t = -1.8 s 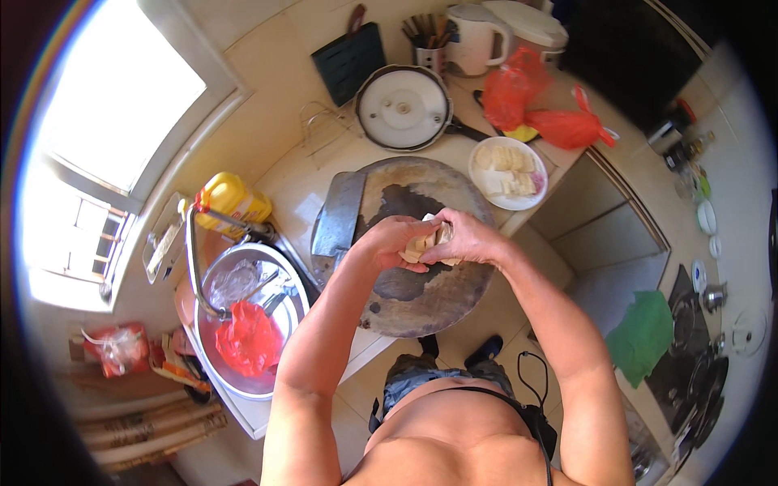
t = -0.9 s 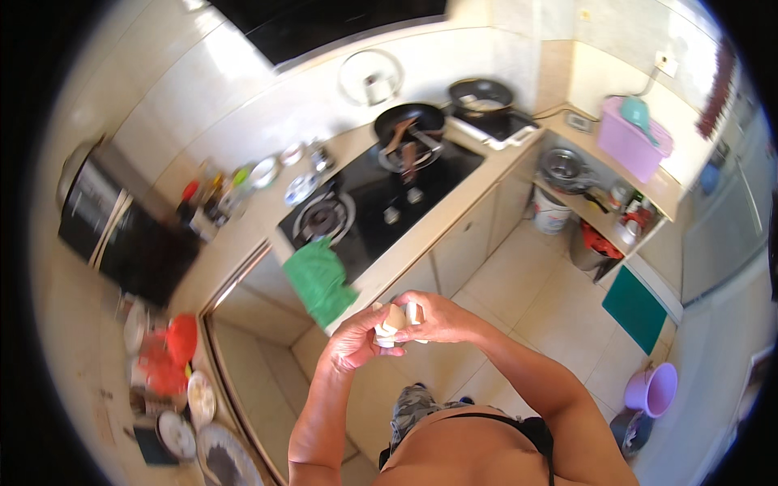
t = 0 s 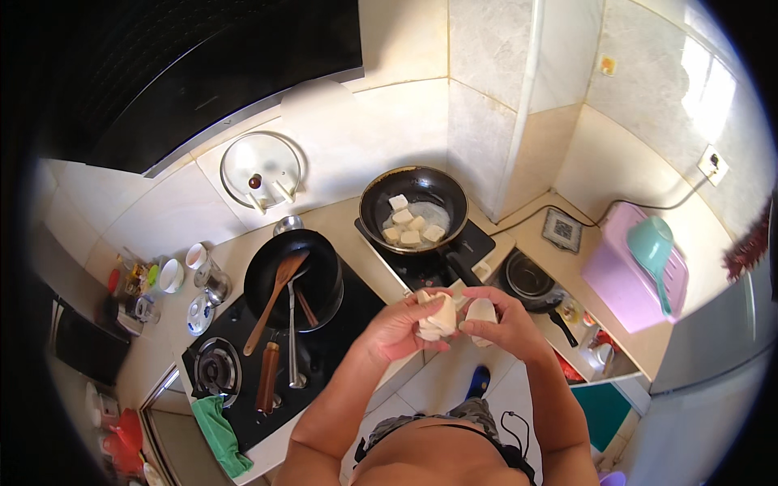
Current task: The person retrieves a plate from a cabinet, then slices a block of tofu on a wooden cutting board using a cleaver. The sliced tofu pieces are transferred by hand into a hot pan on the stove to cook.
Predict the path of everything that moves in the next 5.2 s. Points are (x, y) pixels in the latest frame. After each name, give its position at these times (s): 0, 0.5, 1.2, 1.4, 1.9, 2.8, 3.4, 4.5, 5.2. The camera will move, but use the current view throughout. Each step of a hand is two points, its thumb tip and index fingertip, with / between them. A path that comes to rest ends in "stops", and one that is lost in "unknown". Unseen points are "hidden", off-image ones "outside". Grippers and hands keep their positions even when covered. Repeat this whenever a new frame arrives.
stack of tofu slices: (481, 320) (525, 240) (525, 233) (524, 236) (521, 232) (521, 235) (523, 235) (519, 233) (512, 233)
handful of tofu slices: (435, 315) (428, 224) (407, 206) (420, 204) (405, 183) (396, 207) (431, 211) (412, 214) (412, 214)
left hand: (437, 296)/(449, 291) (441, 212)/(432, 213) (422, 194)/(405, 204) (433, 203)/(416, 210) (401, 179)/(399, 176) (400, 197)/(398, 198) (436, 216)/(427, 209) (402, 195)/(402, 195) (372, 209)/(369, 199)
right hand: (465, 327)/(464, 296) (517, 244)/(506, 228) (519, 235)/(507, 222) (517, 238)/(507, 224) (515, 233)/(504, 222) (514, 234)/(502, 225) (516, 235)/(506, 226) (512, 232)/(502, 225) (502, 224)/(493, 223)

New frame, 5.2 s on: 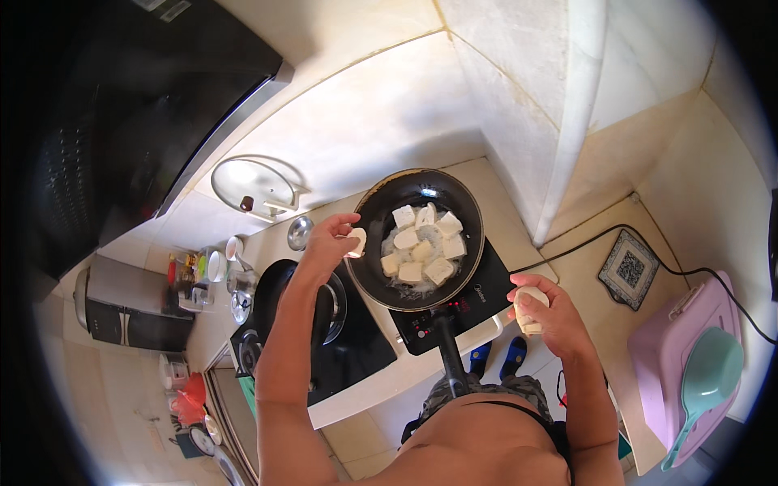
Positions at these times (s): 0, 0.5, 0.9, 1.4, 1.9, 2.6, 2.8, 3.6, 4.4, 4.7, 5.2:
stack of tofu slices: (530, 310) (523, 318) (504, 303) (476, 316) (469, 321) (501, 281) (502, 276) (491, 274) (481, 271) (479, 270) (496, 281)
left hand: (359, 240)/(360, 220) (384, 234)/(383, 228) (408, 289)/(405, 266) (456, 314)/(460, 295) (434, 320)/(443, 308) (453, 346)/(453, 355) (455, 345)/(455, 354) (458, 349)/(455, 358) (460, 351)/(457, 359) (461, 352)/(460, 359) (394, 318)/(392, 321)
right hand: (516, 299)/(512, 281) (512, 302)/(505, 288) (522, 262)/(488, 271) (462, 305)/(457, 283) (452, 305)/(451, 302) (495, 252)/(477, 248) (498, 245)/(476, 243) (486, 244)/(467, 245) (469, 247)/(459, 244) (467, 250)/(461, 248) (487, 261)/(475, 253)

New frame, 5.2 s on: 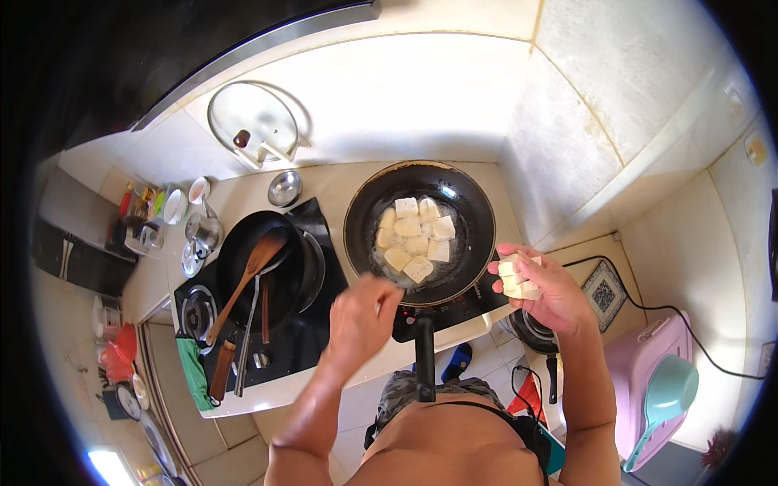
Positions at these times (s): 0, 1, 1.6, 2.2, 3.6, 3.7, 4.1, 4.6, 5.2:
stack of tofu slices: (519, 277) (522, 298) (486, 297) (475, 307) (480, 303) (479, 303) (512, 311) (507, 311) (493, 299)
left hand: (398, 298)/(394, 301) (459, 235)/(452, 228) (471, 281)/(481, 269) (459, 265)/(464, 254) (469, 278)/(466, 260) (470, 283)/(469, 269) (428, 272)/(430, 261) (426, 264)/(434, 257) (364, 262)/(365, 240)
right hand: (519, 256)/(500, 248) (523, 281)/(508, 270) (478, 279)/(462, 277) (466, 296)/(453, 265) (481, 263)/(455, 275) (481, 263)/(454, 275) (514, 272)/(488, 278) (510, 273)/(484, 281) (503, 269)/(476, 280)

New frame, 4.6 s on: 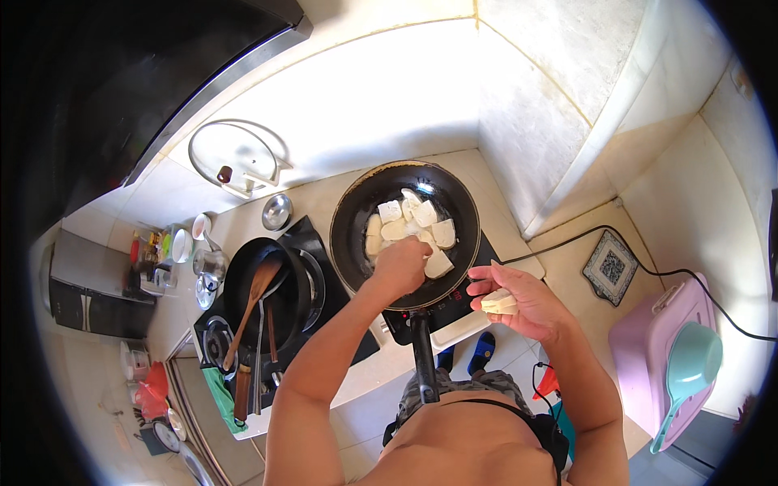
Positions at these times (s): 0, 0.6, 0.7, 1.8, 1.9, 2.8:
stack of tofu slices: (500, 303) (483, 292) (470, 287) (443, 315) (442, 316) (492, 288)
left hand: (418, 264)/(426, 255) (346, 275)/(342, 253) (343, 287)/(338, 267) (416, 306)/(413, 287) (408, 305)/(404, 286) (364, 255)/(365, 251)
right hand: (496, 263)/(472, 274) (488, 259)/(463, 274) (478, 263)/(455, 275) (442, 301)/(415, 286) (442, 299)/(414, 286) (495, 274)/(479, 272)

